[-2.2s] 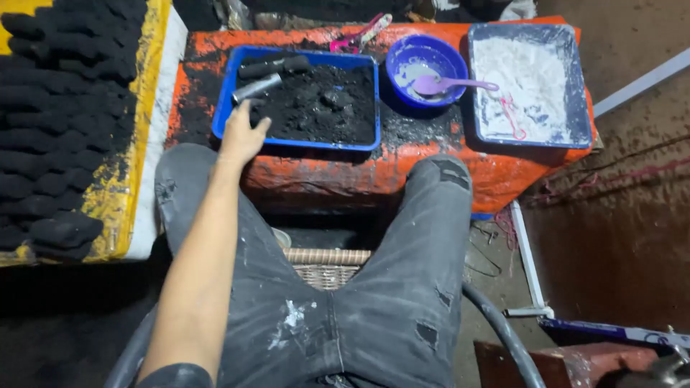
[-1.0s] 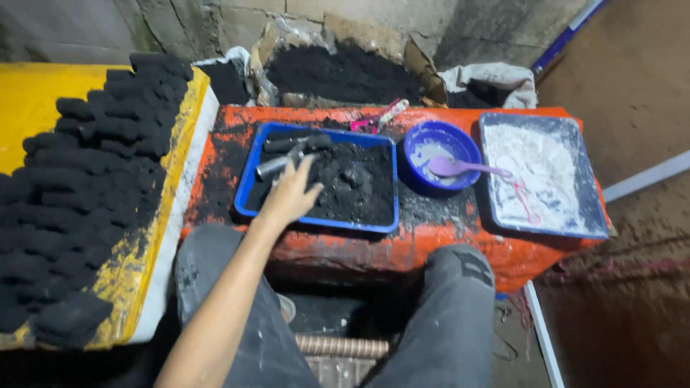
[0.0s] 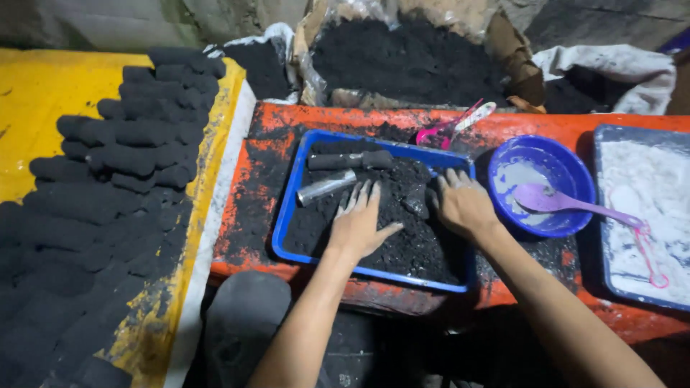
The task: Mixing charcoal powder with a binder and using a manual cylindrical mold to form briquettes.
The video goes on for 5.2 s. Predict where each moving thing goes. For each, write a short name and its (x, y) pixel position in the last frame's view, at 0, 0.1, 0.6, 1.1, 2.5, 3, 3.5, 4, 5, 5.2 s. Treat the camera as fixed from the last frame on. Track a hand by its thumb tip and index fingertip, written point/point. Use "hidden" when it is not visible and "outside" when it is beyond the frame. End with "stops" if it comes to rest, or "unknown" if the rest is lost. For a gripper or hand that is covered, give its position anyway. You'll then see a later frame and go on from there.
black charcoal mixture: (397, 216) (401, 218) (401, 220) (396, 216) (409, 228) (413, 227) (406, 217) stops
left hand: (398, 228)/(375, 186) (398, 224)/(374, 188) (391, 215)/(376, 191) (386, 211)/(377, 189) (424, 206)/(407, 185) (419, 205)/(400, 181) (406, 197)/(402, 185) (404, 188)/(398, 181) (413, 213)/(405, 190) (412, 207)/(400, 188)
right hand: (433, 200)/(436, 179) (433, 209)/(438, 191) (440, 210)/(442, 200) (402, 179)/(397, 177) (417, 267)/(424, 209) (424, 273)/(448, 218) (392, 236)/(418, 190) (393, 217)/(408, 194) (404, 241)/(423, 193) (405, 238)/(414, 191)

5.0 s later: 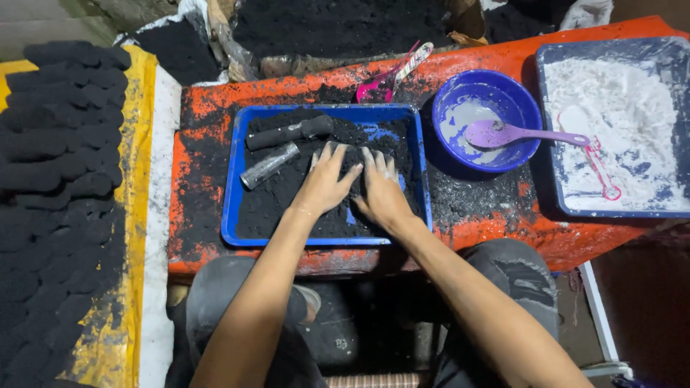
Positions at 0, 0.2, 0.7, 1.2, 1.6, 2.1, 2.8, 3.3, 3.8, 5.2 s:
black charcoal mixture: (354, 178) (352, 177) (347, 170) (347, 174) (340, 177) (335, 169) (357, 176) (354, 176) (352, 183) (351, 174)
left hand: (359, 169)/(349, 147) (356, 163)/(344, 146) (349, 160)/(334, 138) (339, 159)/(324, 141) (334, 165)/(322, 146) (324, 156)/(319, 148) (359, 153)/(355, 131) (352, 156)/(351, 129) (361, 221)/(339, 162) (346, 164)/(332, 167)
right hand: (357, 200)/(367, 147) (358, 196)/(359, 146) (364, 174)/(359, 154) (363, 163)/(364, 149) (352, 173)/(354, 154) (335, 158)/(340, 146) (370, 120)/(369, 132) (355, 155)/(359, 130) (372, 223)/(364, 153) (368, 166)/(373, 168)

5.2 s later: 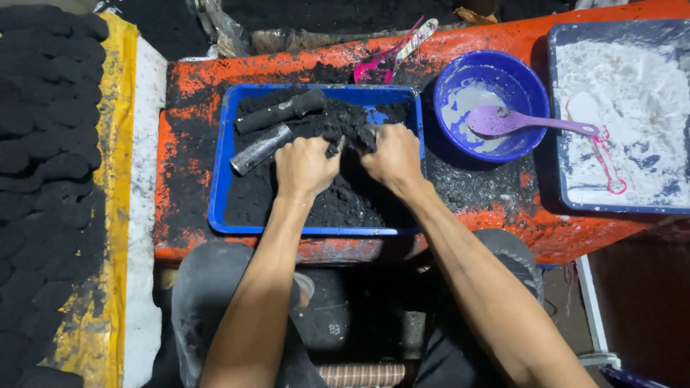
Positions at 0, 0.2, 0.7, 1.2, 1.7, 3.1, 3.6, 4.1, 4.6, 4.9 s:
black charcoal mixture: (347, 162) (349, 162) (340, 165) (336, 165) (339, 172) (344, 148) stops
left hand: (341, 151)/(327, 153) (339, 169)/(330, 146) (330, 170)/(326, 146) (330, 148)/(323, 130) (344, 225)/(314, 152) (325, 154)/(323, 118) (338, 140)/(322, 150) (325, 160)/(326, 143) (332, 156)/(335, 121) (340, 156)/(337, 127)
right hand: (365, 153)/(370, 156) (357, 158)/(361, 140) (352, 173)/(349, 137) (348, 153)/(350, 136) (380, 213)/(360, 137) (367, 148)/(366, 110) (369, 151)/(381, 151) (377, 159)/(377, 153) (375, 152)/(378, 144) (373, 149)/(374, 133)

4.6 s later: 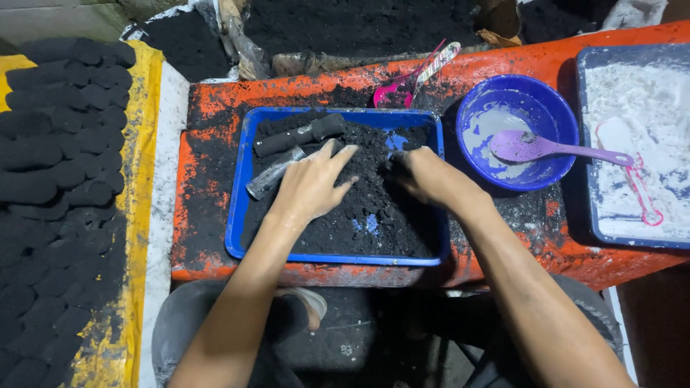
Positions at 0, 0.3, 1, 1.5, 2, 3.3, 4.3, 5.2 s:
left hand: (349, 185)/(353, 150) (358, 186)/(355, 156) (359, 193)/(366, 166) (355, 196)/(350, 189) (354, 189)/(349, 181) (344, 198)/(348, 155) (368, 181)/(352, 147) (360, 196)/(368, 166)
right hand: (393, 181)/(396, 171) (391, 178)/(392, 161) (392, 170)/(391, 157) (399, 180)/(414, 179) (405, 188)/(412, 178) (373, 180)/(363, 155) (383, 176)/(374, 151) (384, 201)/(373, 151)

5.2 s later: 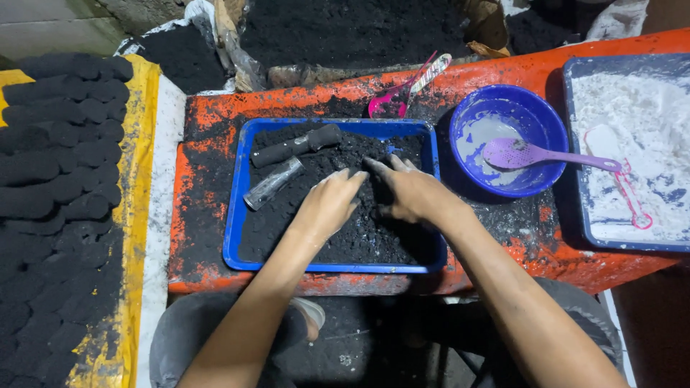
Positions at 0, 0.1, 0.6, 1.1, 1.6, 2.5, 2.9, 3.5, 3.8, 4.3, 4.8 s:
black charcoal mixture: (364, 194) (364, 193) (356, 193) (355, 190) (354, 190) (349, 194) (348, 184) (346, 184) (339, 186) (333, 195) (345, 200)
left hand: (356, 205)/(363, 176) (355, 199)/(362, 175) (354, 193)/(348, 178) (340, 213)/(345, 173) (346, 197)/(349, 178) (366, 258)/(334, 173) (345, 220)/(335, 166) (337, 207)/(335, 159) (335, 212)/(331, 166) (329, 212)/(322, 160) (329, 196)/(329, 170)
right hand: (379, 210)/(368, 161) (379, 208)/(371, 163) (374, 217)/(362, 173) (383, 205)/(371, 169) (379, 201)/(364, 172) (380, 248)/(368, 165) (367, 209)/(366, 158) (360, 202)/(361, 145) (353, 206)/(348, 147) (346, 192)/(348, 184) (370, 187)/(364, 169)

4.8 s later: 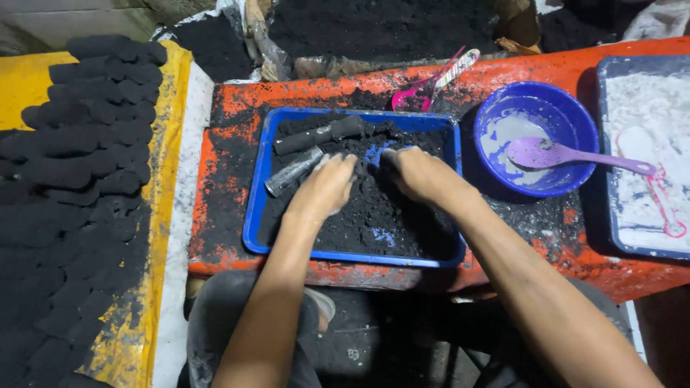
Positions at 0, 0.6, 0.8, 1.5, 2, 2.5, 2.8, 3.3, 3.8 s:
black charcoal mixture: (367, 192) (382, 190) (381, 190) (370, 188) (386, 180) (378, 185) (370, 182) (367, 183) (373, 183)
left hand: (350, 186)/(352, 161) (363, 178)/(353, 153) (363, 177)/(356, 161) (373, 210)/(335, 175) (394, 178)/(368, 163) (374, 155)/(362, 145) (361, 141)/(357, 158) (360, 188)/(353, 161) (372, 165)/(359, 152)
right hand: (392, 179)/(387, 162) (408, 166)/(411, 164) (414, 173)/(420, 164) (410, 238)/(406, 161) (382, 217)/(392, 153) (385, 198)/(384, 167) (376, 188)/(383, 181) (375, 198)/(376, 189) (375, 155)/(381, 144)

